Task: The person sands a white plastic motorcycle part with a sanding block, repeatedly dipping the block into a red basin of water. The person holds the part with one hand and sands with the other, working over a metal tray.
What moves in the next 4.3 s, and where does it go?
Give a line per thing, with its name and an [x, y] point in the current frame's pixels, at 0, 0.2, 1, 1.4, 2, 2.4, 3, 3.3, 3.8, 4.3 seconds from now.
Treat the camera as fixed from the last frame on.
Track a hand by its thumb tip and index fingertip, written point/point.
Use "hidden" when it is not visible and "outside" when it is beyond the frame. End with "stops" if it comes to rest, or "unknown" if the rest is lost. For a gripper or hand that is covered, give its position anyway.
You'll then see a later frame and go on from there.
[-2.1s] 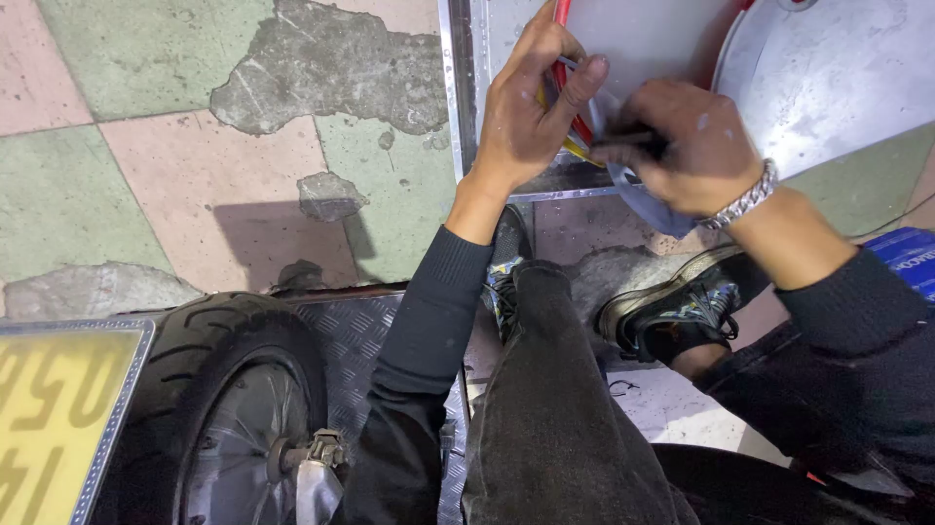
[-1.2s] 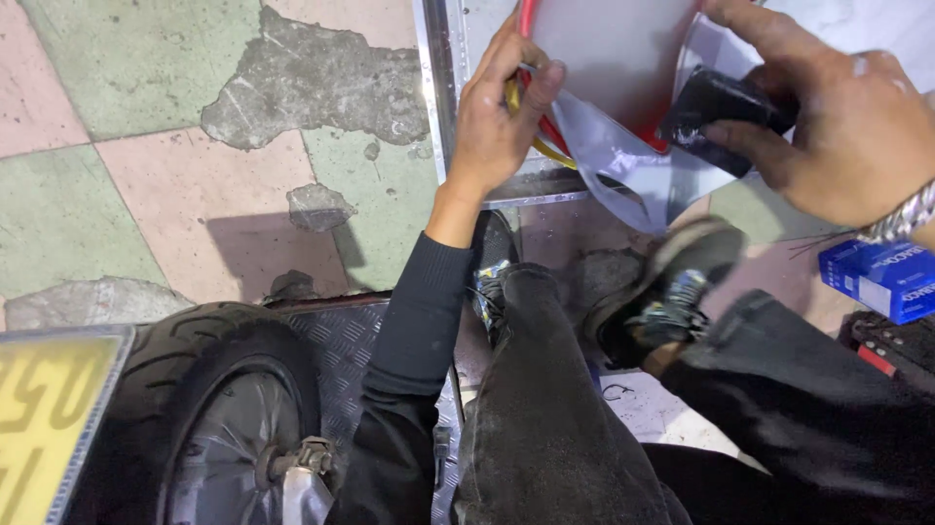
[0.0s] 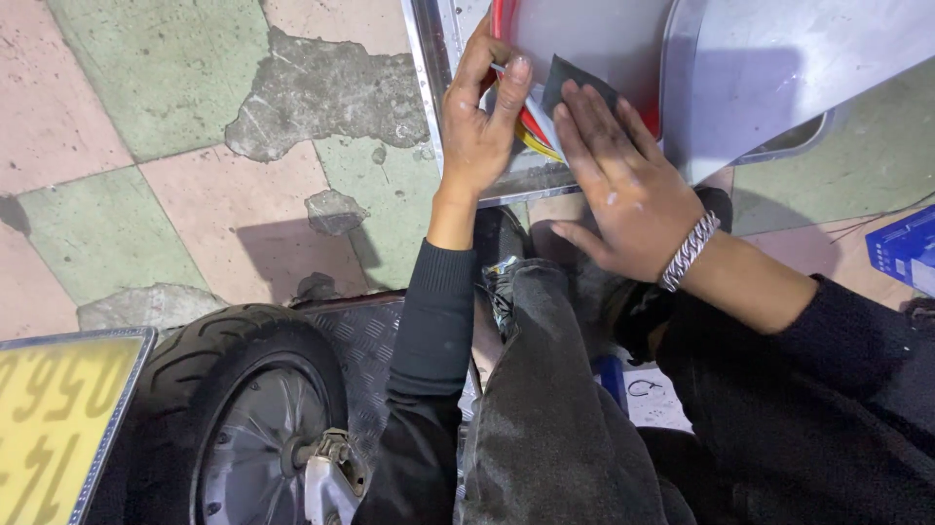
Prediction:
white plastic motorcycle panel: [774, 66] [756, 64] [748, 59] [765, 55] [758, 59] [757, 57] [747, 55] stops
dark sanding block: [579, 93] [614, 133] [616, 163] [618, 141] [610, 131] [597, 116] [592, 144] [601, 151] [607, 156] [597, 135]
right hand: [543, 229]/[555, 111] [632, 229]/[590, 160] [633, 241]/[599, 176] [619, 232]/[594, 158] [590, 241]/[585, 148] [582, 229]/[578, 141] [589, 254]/[572, 160] [623, 239]/[585, 173] [625, 241]/[600, 171] [589, 220]/[594, 139]

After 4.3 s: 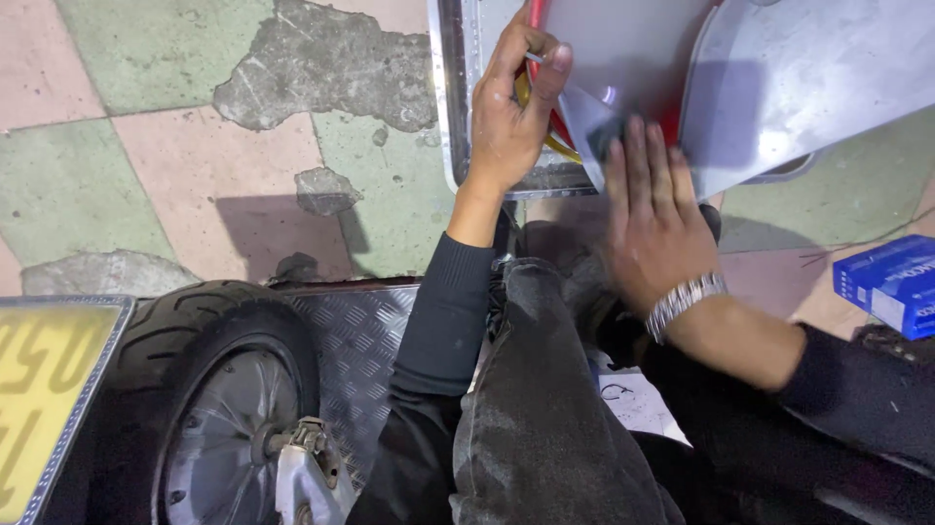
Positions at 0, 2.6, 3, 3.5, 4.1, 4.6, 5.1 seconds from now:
white plastic motorcycle panel: [789, 73] [860, 73] [796, 75] [800, 75] [796, 78] [789, 77] [786, 73]
dark sanding block: [617, 140] [638, 53] [614, 165] [621, 115] [618, 122] [624, 106] [610, 121]
right hand: [598, 225]/[614, 144] [644, 54]/[631, 56] [629, 242]/[594, 193] [575, 237]/[611, 126] [565, 250]/[604, 133] [577, 234]/[612, 121] [591, 219]/[590, 149]

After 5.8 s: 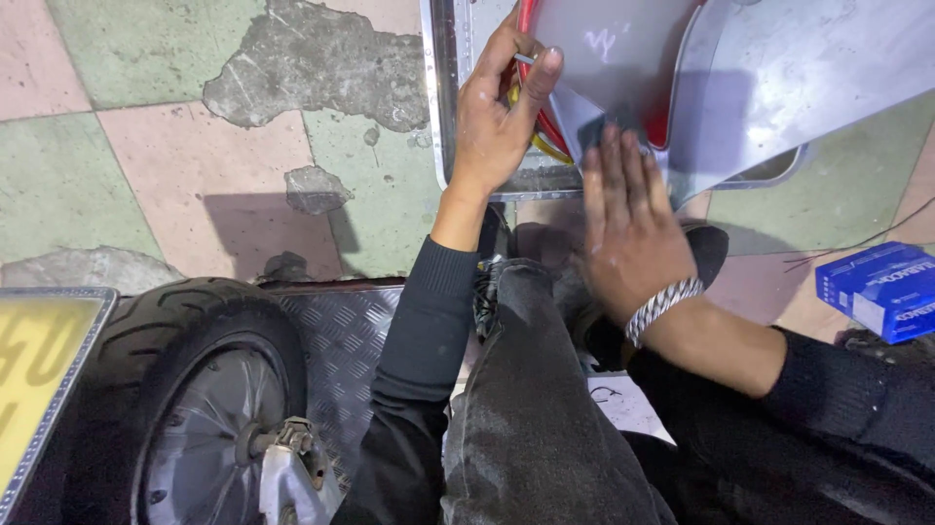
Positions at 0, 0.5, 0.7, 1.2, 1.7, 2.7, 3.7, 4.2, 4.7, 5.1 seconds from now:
white plastic motorcycle panel: [777, 76] [777, 80] [777, 80] [778, 81] [777, 81] [780, 81] [812, 40] [874, 65] [786, 82] [773, 83]
dark sanding block: [606, 133] [618, 111] [615, 111] [613, 123] [607, 142] [620, 122] hidden hidden [607, 98] [616, 115]
right hand: [564, 254]/[589, 152] [568, 236]/[600, 128] [567, 235]/[596, 127] [569, 257]/[590, 145] [568, 266]/[588, 159] [576, 251]/[594, 145] unknown

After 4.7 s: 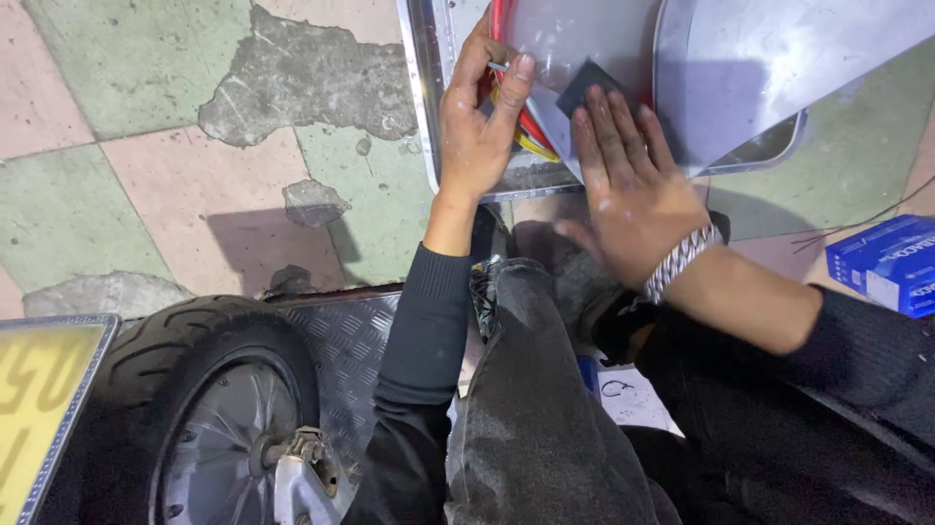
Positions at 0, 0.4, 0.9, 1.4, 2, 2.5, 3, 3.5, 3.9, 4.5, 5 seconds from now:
white plastic motorcycle panel: [767, 61] [754, 63] [755, 58] [758, 61] outside outside outside outside outside outside outside
dark sanding block: [589, 90] [600, 107] [588, 110] [586, 115] [620, 61] [607, 124] [583, 98] [577, 103] [716, 63] [636, 111] [617, 145]
right hand: [554, 223]/[578, 114] [564, 233]/[589, 123] [571, 226]/[595, 110] [570, 227]/[593, 119] [655, 70]/[644, 41] [633, 165]/[601, 134] [608, 125]/[578, 91] [612, 136]/[577, 98] [729, 69]/[721, 34] [676, 121]/[647, 91] [648, 154]/[617, 100]

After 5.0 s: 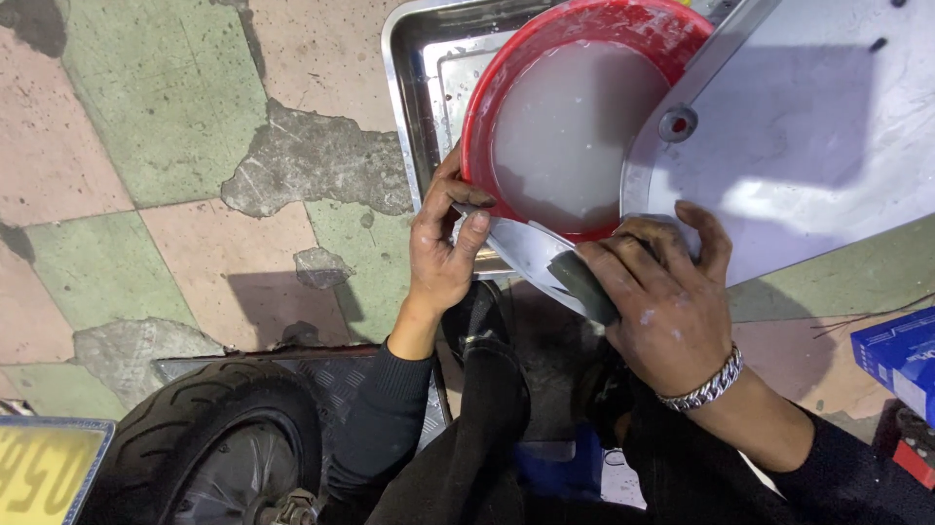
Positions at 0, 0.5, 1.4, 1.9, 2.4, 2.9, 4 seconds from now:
white plastic motorcycle panel: [796, 139] [782, 146] [736, 159] [744, 163] [809, 137] [822, 121] [771, 89]
dark sanding block: [583, 284] [577, 264] [566, 238] [553, 228] [577, 233] [641, 287] hidden
right hand: [616, 292]/[580, 244] [601, 279]/[577, 227] [571, 250]/[561, 205] [565, 252]/[559, 211] [605, 249]/[575, 217] [660, 296]/[645, 274] [562, 131]/[546, 140]

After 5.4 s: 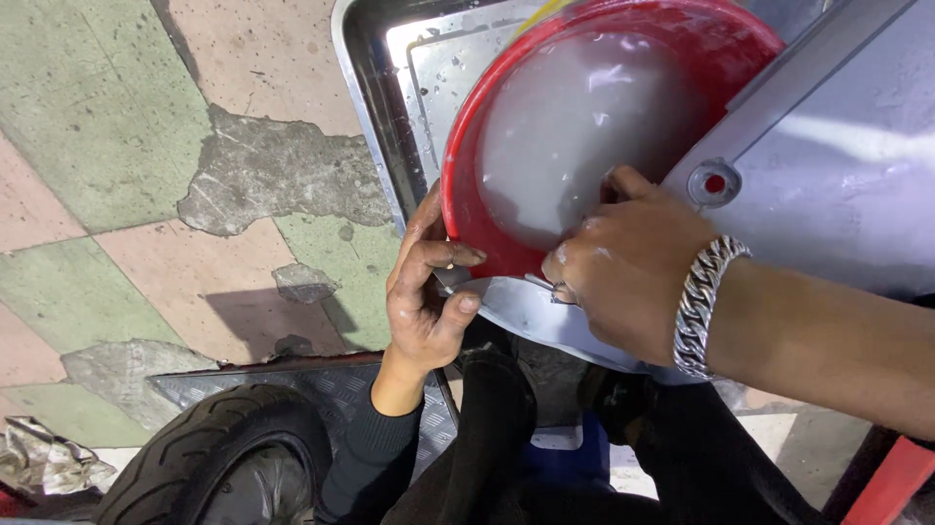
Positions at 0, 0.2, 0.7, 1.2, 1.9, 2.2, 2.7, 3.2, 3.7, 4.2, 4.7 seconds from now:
white plastic motorcycle panel: [825, 190] [820, 184] [837, 184] [841, 194] [810, 193] [801, 198] [780, 224] [776, 241] [787, 264] [817, 259] [830, 256]
dark sanding block: [562, 292] [562, 291] hidden hidden hidden hidden [605, 327] [614, 343] [574, 323] [554, 300] [539, 288]
left hand: [470, 295]/[477, 255] [469, 295]/[477, 256] [472, 294]/[477, 256] [472, 291]/[474, 256] [468, 288]/[474, 254] [467, 289]/[475, 253] [465, 294]/[472, 253] [471, 292]/[476, 258] [449, 284]/[462, 258] [453, 282]/[462, 252] [455, 279]/[463, 254]
right hand: [602, 293]/[595, 305] [604, 283]/[594, 302] [556, 260]/[566, 279] [609, 300]/[612, 303] [586, 300]/[598, 311] [604, 335]/[605, 332] [591, 317]/[605, 315] [638, 363]/[608, 308] [591, 343]/[571, 295] [550, 308]/[555, 277] [520, 296]/[541, 268]

